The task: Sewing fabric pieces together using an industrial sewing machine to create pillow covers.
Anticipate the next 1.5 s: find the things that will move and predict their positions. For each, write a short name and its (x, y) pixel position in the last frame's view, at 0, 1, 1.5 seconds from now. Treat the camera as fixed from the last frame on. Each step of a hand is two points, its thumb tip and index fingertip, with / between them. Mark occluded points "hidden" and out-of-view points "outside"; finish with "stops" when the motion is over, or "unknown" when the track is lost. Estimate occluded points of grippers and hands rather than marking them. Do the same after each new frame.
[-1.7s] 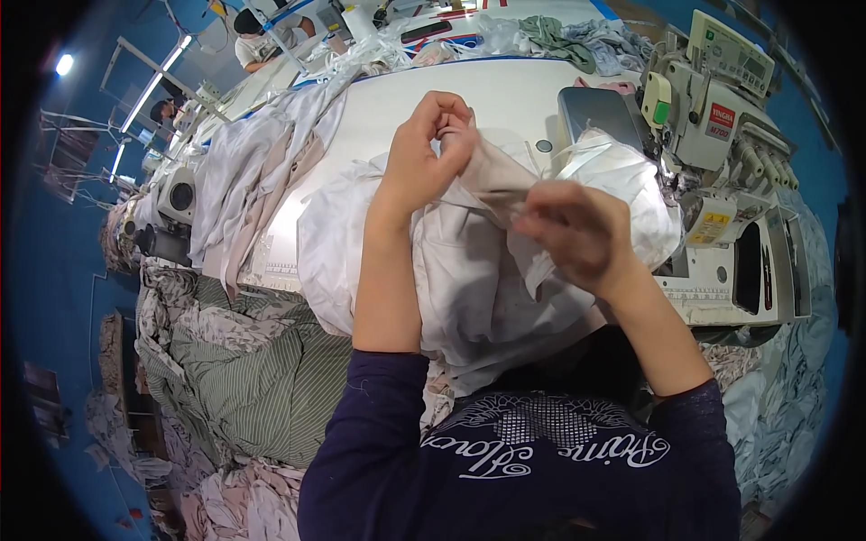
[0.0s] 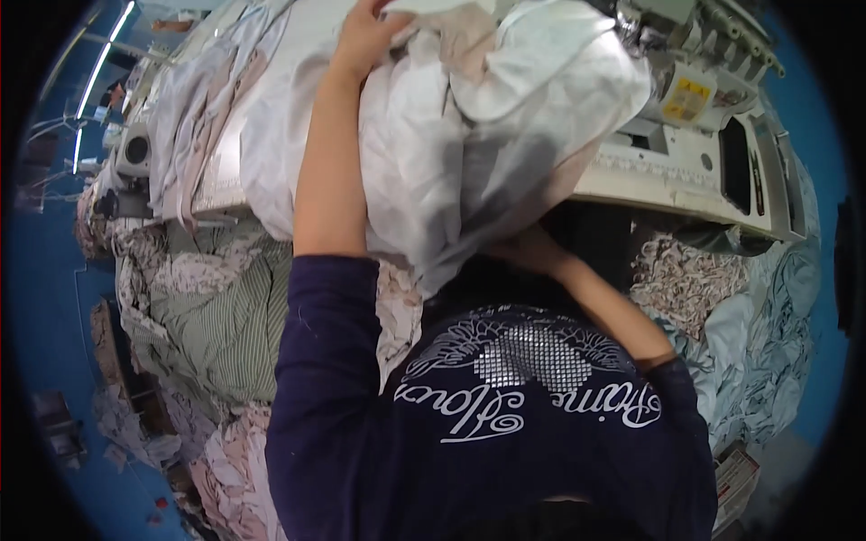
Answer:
white and beige pillow cover: (460, 135) (463, 181) (450, 182)
left hand: (408, 14)/outside (355, 235)/(364, 226) unknown
right hand: (485, 252)/(488, 230) (462, 306)/(448, 289) (487, 213)/(481, 202)

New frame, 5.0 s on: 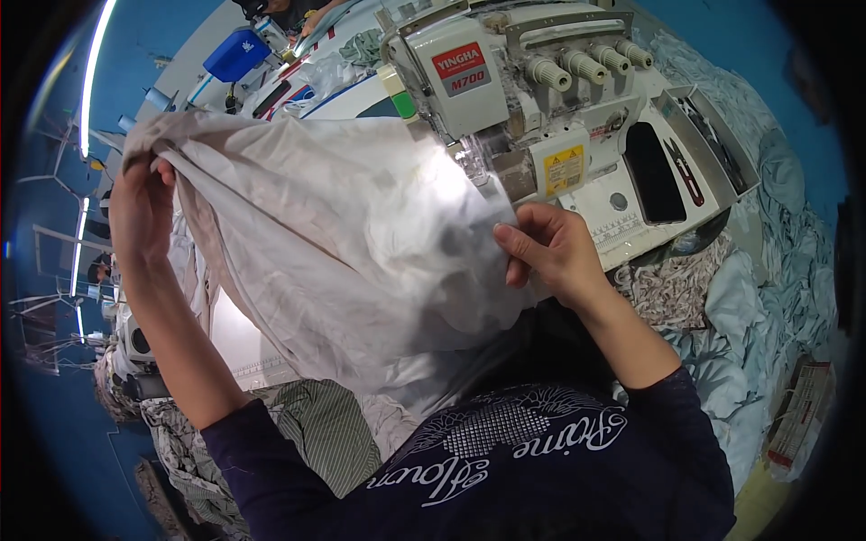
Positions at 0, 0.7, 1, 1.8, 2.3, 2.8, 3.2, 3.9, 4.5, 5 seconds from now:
white and beige pillow cover: (352, 243) (331, 216) (326, 208) (380, 259) (398, 254) (367, 248) (398, 258) (367, 248) (378, 263) (377, 241)
left hand: (141, 156)/(159, 138) (96, 55)/(110, 42) (100, 38)/(117, 23) (226, 213)/(228, 207) (379, 322)/(359, 295) (176, 164)/(172, 169) (371, 307)/(358, 285) (203, 173)/(193, 161) (239, 216)/(232, 214) (267, 184)/(247, 164)

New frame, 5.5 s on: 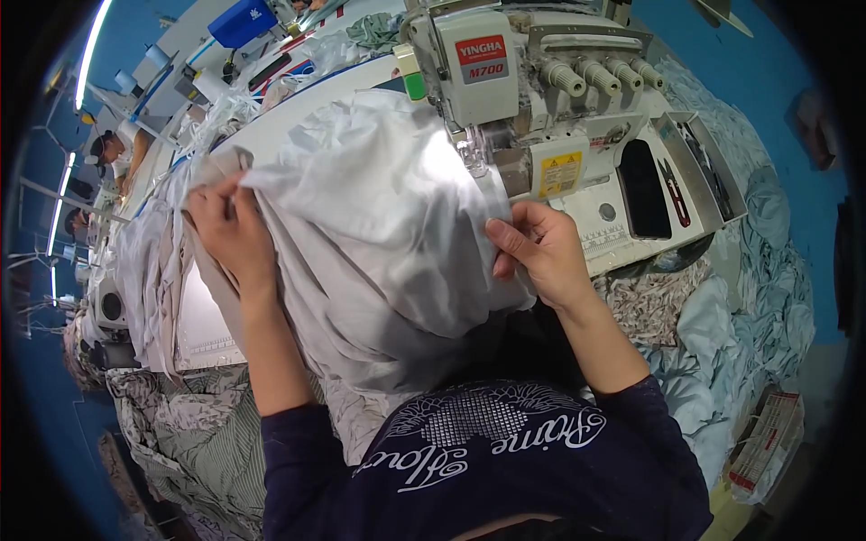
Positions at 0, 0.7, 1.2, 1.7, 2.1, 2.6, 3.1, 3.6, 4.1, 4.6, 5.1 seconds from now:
white and beige pillow cover: (372, 243) (331, 200) (379, 236) (359, 234) (352, 211) (331, 195) (299, 175) (310, 188) (321, 208) (321, 206) (308, 208)
left hand: (243, 184)/(240, 178) (194, 36)/(180, 35) (296, 237)/(291, 235) (227, 114)/(223, 112) (208, 53)/(199, 52) (181, 16)/(175, 17) unknown
right hand: (492, 226)/(498, 233) (488, 229)/(498, 239) (488, 226)/(497, 239) (490, 228)/(498, 238) (489, 229)/(498, 239) (488, 231)/(498, 239) (485, 232)/(498, 239) (495, 217)/(500, 225) (498, 233)/(506, 233) (499, 231)/(505, 235) (493, 223)/(493, 200)

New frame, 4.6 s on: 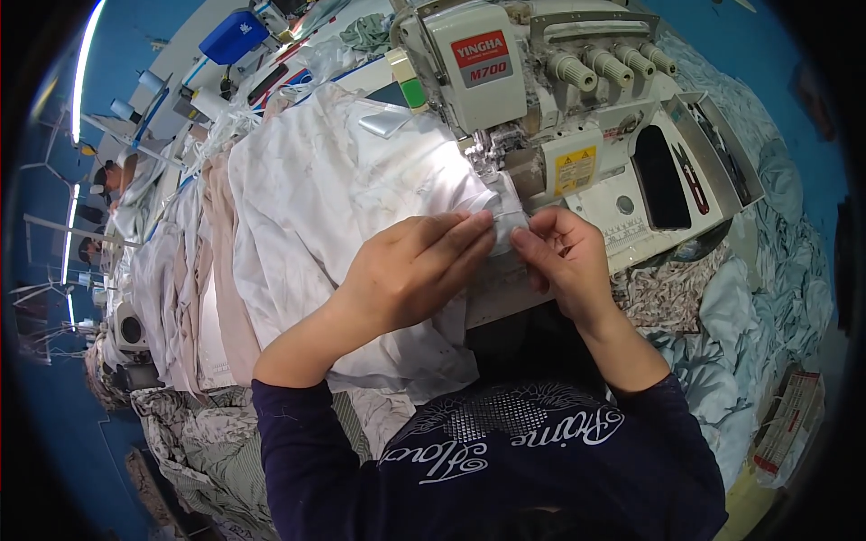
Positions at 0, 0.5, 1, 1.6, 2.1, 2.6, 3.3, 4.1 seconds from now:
white and beige pillow cover: (332, 223) (318, 226) (288, 246) (328, 289) (334, 295) (329, 299) (313, 320) (354, 425)
dark red thread snips: (691, 179) (691, 179) (691, 179) (702, 158) (451, 180) (713, 156) hidden hidden
left hand: (458, 256)/(489, 232) (447, 215)/(468, 191) (395, 202)/(397, 199) (407, 200)/(394, 175) (409, 201)/(403, 181) (353, 208)/(340, 182) (378, 319)/(362, 297) (301, 447)/(295, 431)
right hand: (517, 236)/(523, 239) (510, 228)/(509, 204) (707, 186)/(709, 171) (708, 175)/(704, 154) (490, 193)/(490, 165) (715, 177)/(724, 163) (387, 334)/(323, 343) (358, 405)/(326, 408)

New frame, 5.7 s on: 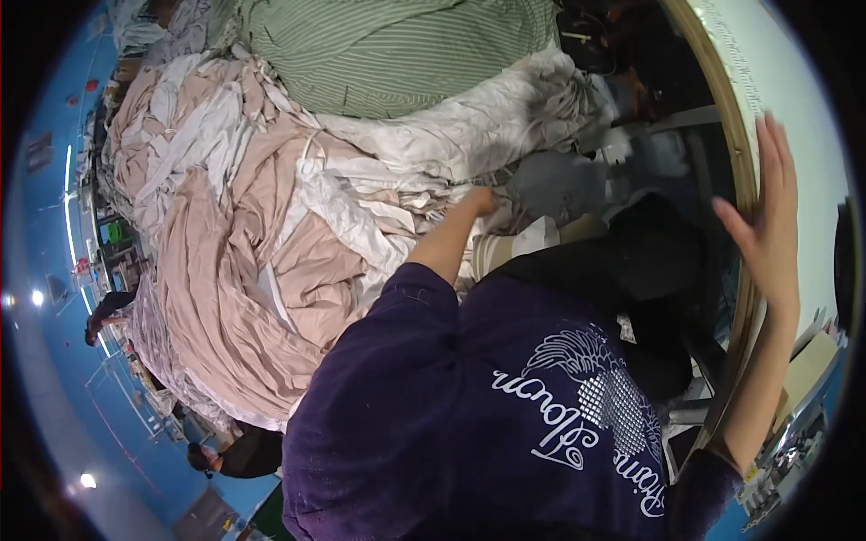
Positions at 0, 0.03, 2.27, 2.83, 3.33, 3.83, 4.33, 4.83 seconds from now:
white and pink pillow cover: (467, 124) (467, 124) (527, 123) (550, 113) (584, 196) (616, 259) (643, 280) (641, 258)
left hand: (499, 211)/(497, 200) (495, 206)/(492, 195) (452, 137)/(444, 133) (665, 136)/(659, 124) (687, 329)/(670, 318) (583, 279)/(602, 237) (510, 137)/(520, 125) (660, 416)/(686, 418)
right hand: (736, 200)/(758, 134) (736, 179)/(753, 111) unknown

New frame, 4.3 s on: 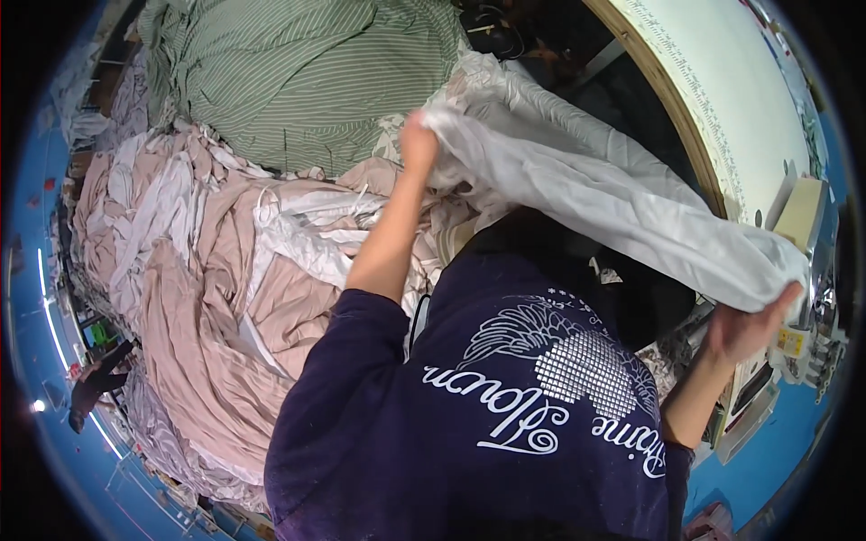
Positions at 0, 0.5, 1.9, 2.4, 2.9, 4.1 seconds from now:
white and pink pillow cover: (595, 196) (577, 165) (465, 42) (222, 301) (361, 203) (228, 390)
left hand: (432, 128)/(438, 116) (672, 307)/(699, 292) unknown
right hand: (782, 293)/(770, 251) (678, 279)/(683, 250) (471, 130)/(490, 40) (440, 262)/(405, 206) (492, 117)/(477, 96) (358, 246)/(346, 244)

